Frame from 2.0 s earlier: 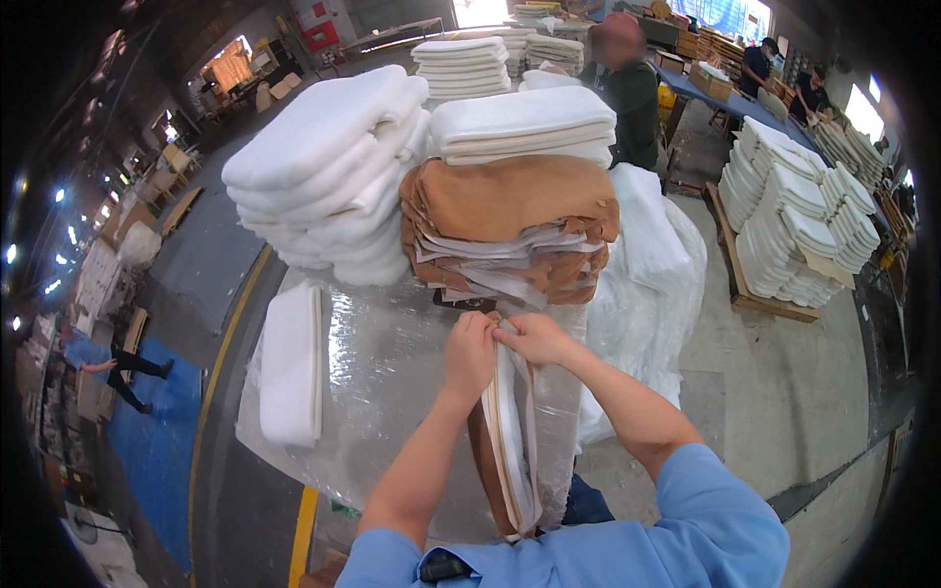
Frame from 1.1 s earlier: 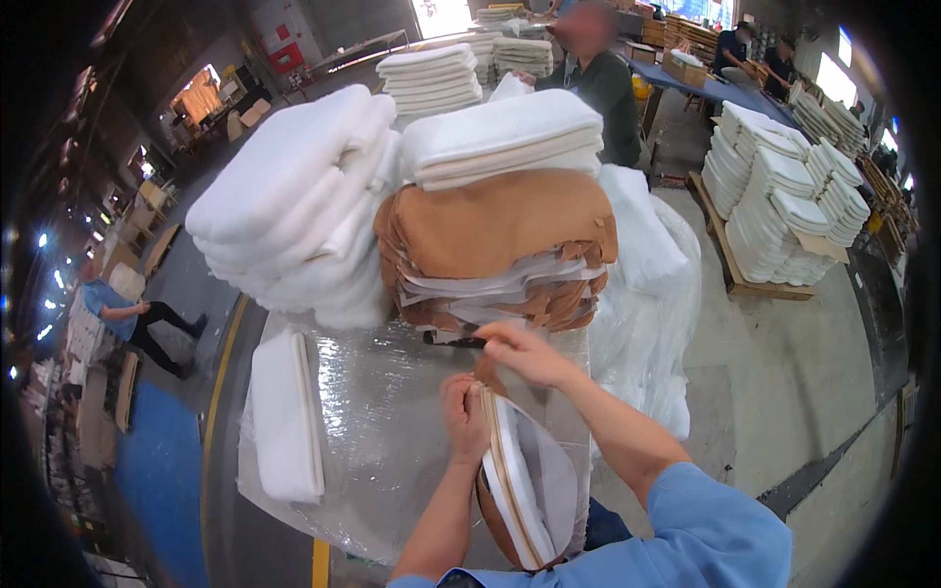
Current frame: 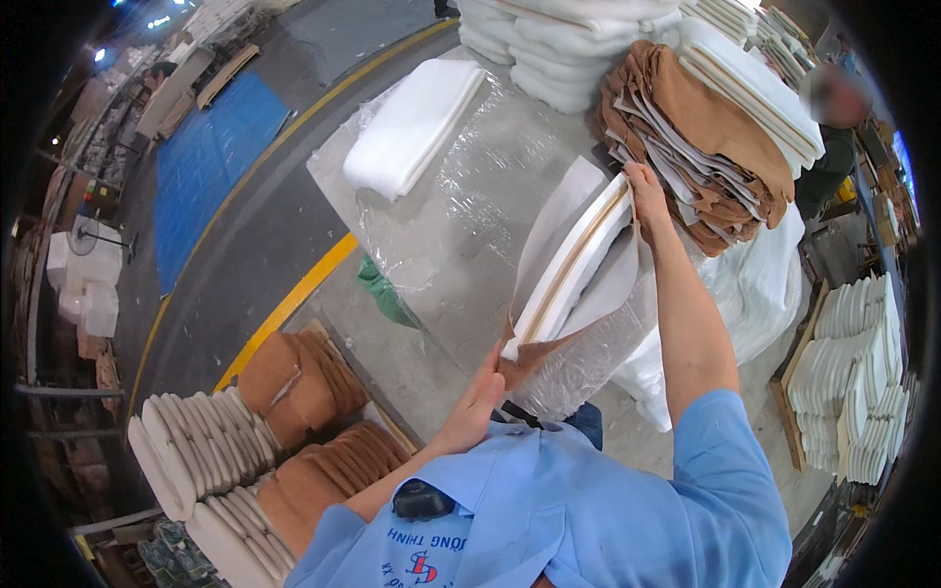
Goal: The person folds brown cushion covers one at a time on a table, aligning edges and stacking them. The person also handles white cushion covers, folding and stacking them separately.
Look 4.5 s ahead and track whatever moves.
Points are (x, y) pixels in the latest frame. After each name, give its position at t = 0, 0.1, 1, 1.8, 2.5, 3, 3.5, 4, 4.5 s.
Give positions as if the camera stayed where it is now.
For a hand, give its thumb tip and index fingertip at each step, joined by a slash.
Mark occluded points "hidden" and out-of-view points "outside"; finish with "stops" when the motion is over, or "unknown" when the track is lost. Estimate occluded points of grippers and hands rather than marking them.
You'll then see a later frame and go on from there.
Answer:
padded cushion in brown cover: (570, 268) (570, 269) (560, 328) (564, 310) (570, 342) (576, 367) (561, 370) (550, 379) (523, 372)
left hand: (501, 375)/(503, 343) (504, 370)/(499, 339) (441, 339)/(459, 334) (407, 309)/(429, 313) (547, 318)/(544, 310) (570, 338)/(562, 328) (527, 345)/(523, 336) (538, 339)/(534, 321) (532, 333)/(520, 324)
right hand: (627, 160)/(620, 167) (627, 159)/(621, 167) (659, 277)/(648, 284) (658, 244)/(632, 250) (660, 330)/(645, 318) (650, 357)/(634, 349) (664, 383)/(671, 368) (615, 353)/(629, 340) (554, 338)/(554, 313)

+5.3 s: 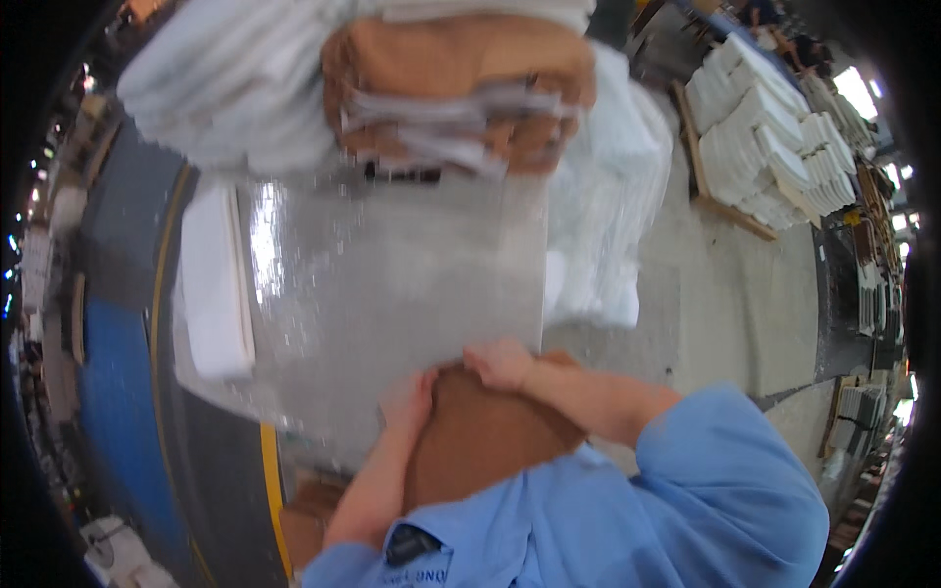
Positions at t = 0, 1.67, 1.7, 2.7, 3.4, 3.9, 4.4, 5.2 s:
padded cushion in brown cover: (485, 434) (491, 445) (491, 444) (469, 392) (458, 355) (448, 324) (431, 341) (421, 342)
left hand: (435, 373)/(424, 383) (393, 458)/(399, 463) (392, 457)/(399, 463) (340, 386)/(346, 378) (340, 319)/(340, 312) (329, 223)/(370, 205) (321, 247)/(354, 229) (318, 247)/(330, 261)
right hand: (470, 365)/(470, 362) (534, 383)/(552, 379) (534, 383)/(552, 381) (561, 351)/(545, 367) (556, 331)/(552, 328) (499, 455)/(510, 377) (384, 252)/(367, 225) (333, 238)/(332, 235)

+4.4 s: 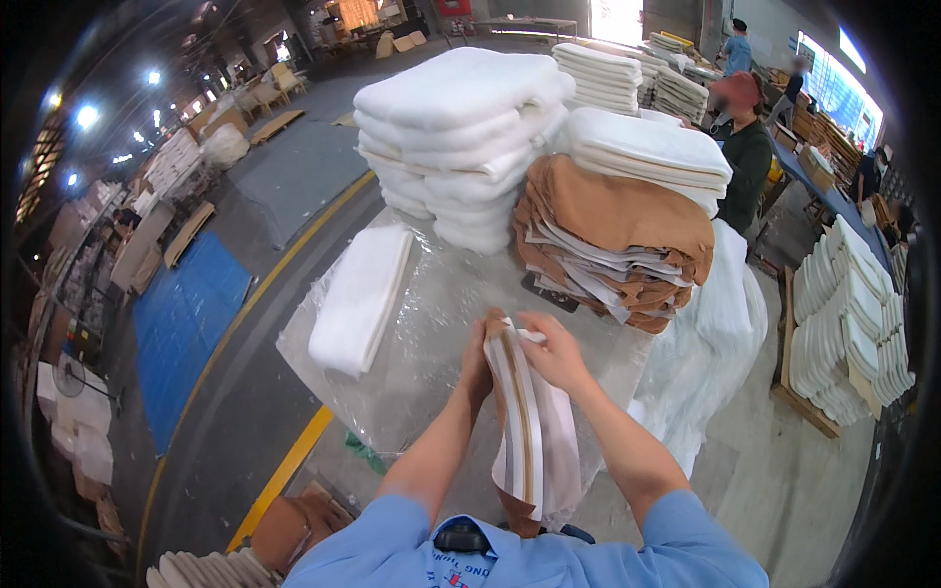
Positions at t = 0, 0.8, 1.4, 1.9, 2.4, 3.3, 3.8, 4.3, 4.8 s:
padded cushion in brown cover: (525, 423) (521, 418) (507, 410) (511, 410) (521, 418) (529, 432) (542, 427) (561, 438) (565, 437)
left hand: (475, 317)/(501, 317) (481, 316)/(482, 331) (474, 325)/(474, 333) (510, 250)/(540, 280) (486, 287)/(507, 295) (460, 515)/(424, 459) (517, 536)/(505, 476) (588, 364)/(591, 323) (614, 340)/(618, 333)
right hand: (525, 342)/(521, 317) (490, 315)/(489, 312) (485, 327)/(479, 319) (490, 332)/(490, 333) (508, 338)/(499, 327) (642, 365)/(618, 359) (595, 334)/(595, 321) (620, 359)/(608, 356) (625, 355)/(618, 364)

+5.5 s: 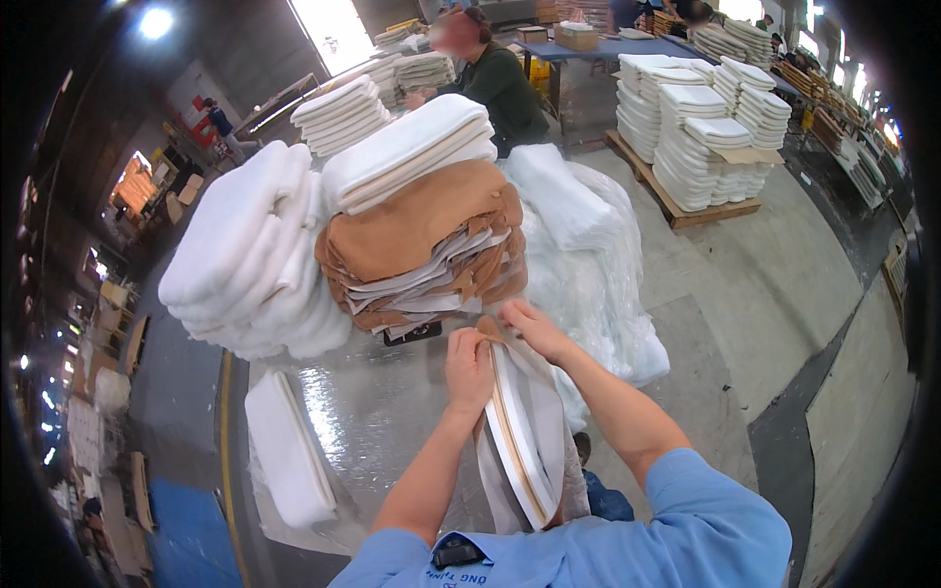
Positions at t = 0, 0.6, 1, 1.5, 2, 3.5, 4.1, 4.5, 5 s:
padded cushion in brown cover: (518, 429) (512, 433) (504, 433) (508, 433) (500, 432) (491, 444) (468, 432) stops
left hand: (486, 342)/(484, 339) (478, 343)/(478, 337) (480, 341)/(484, 324) (481, 340)/(486, 334) (407, 382)/(399, 365) (404, 350)/(425, 352) (421, 368)/(404, 346) (390, 359)/(401, 361) (387, 354)/(401, 357)
right hand: (501, 307)/(494, 323) (482, 317)/(481, 309) (493, 353)/(495, 341) (491, 360)/(490, 352) (467, 318)/(466, 322) (549, 492)/(542, 477) (422, 351)/(407, 336) (407, 344)/(399, 339) (405, 341)/(402, 341)

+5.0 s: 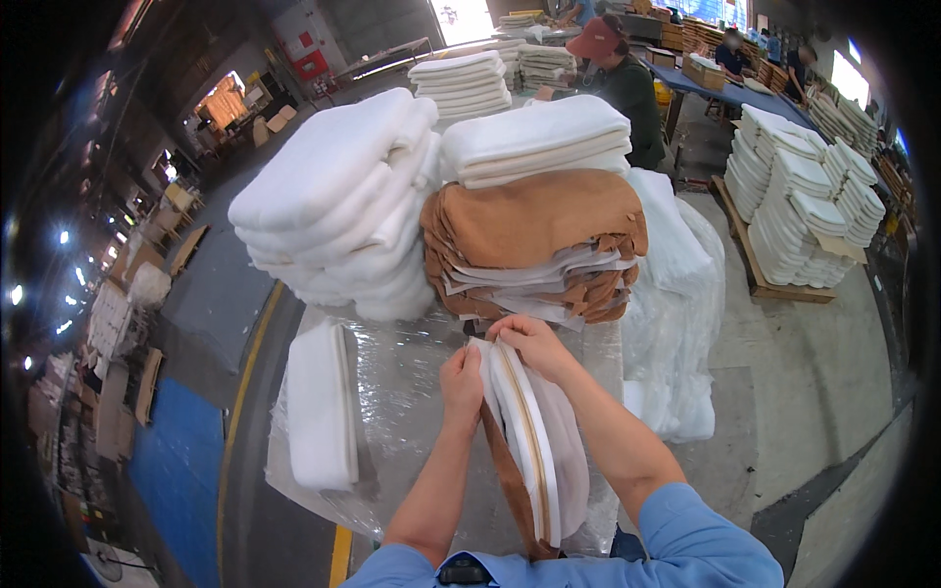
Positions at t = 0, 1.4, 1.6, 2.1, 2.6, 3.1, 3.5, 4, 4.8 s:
padded cushion in brown cover: (526, 444) (521, 445) (511, 455) (537, 457) (551, 454) (565, 455) (581, 470) (581, 468) (588, 464)
left hand: (473, 345)/(486, 352) (486, 319)/(501, 330) (448, 348)/(455, 358) (421, 515)/(403, 487) (507, 555)/(469, 505) (550, 570)/(520, 504) (551, 555)/(540, 491) (615, 374)/(627, 354) (616, 370)/(618, 365)
right hand: (496, 337)/(492, 336) (524, 368)/(514, 353) (634, 455)/(625, 435) (665, 381)/(637, 378) (628, 338)/(607, 344) (623, 319)/(604, 322) (613, 374)/(631, 339) (636, 395)/(630, 382) (644, 343)/(633, 344)

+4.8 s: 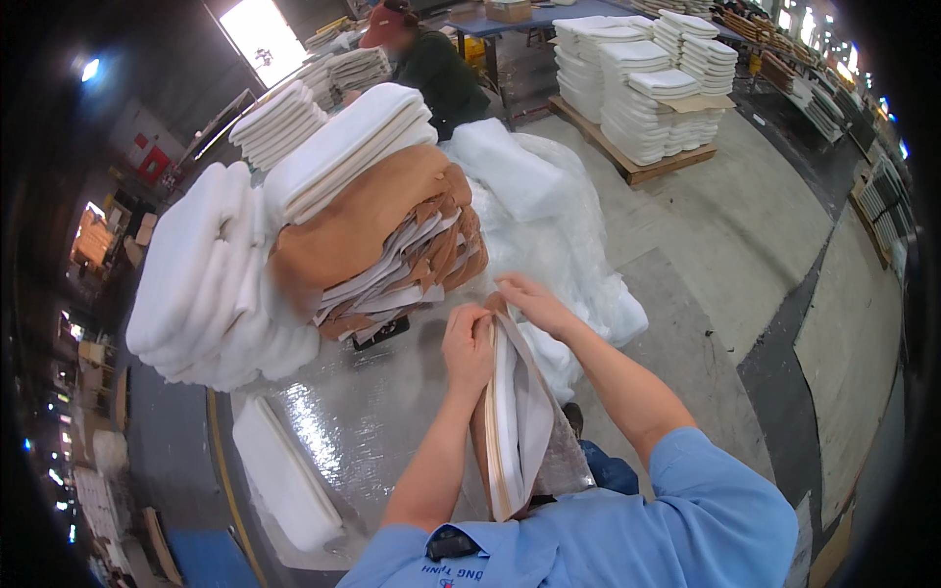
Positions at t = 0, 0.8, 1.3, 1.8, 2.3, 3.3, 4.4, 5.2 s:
padded cushion in brown cover: (509, 412) (484, 435) (487, 443) (522, 481) (531, 484) (516, 473) (521, 471) (509, 455)
left hand: (485, 318)/(485, 313) (389, 503)/(398, 483) (372, 488)/(402, 482) (458, 471)/(453, 465) (505, 442)/(493, 449) (510, 508)/(500, 480) (442, 508)/(424, 514) (395, 467)/(395, 468)
right hand: (501, 281)/(496, 287) (577, 313)/(558, 327) (570, 333)/(555, 351) (529, 410)/(527, 394) (515, 417)/(515, 412) (521, 506)/(509, 476) (556, 406)/(577, 384) (572, 337)/(565, 348)

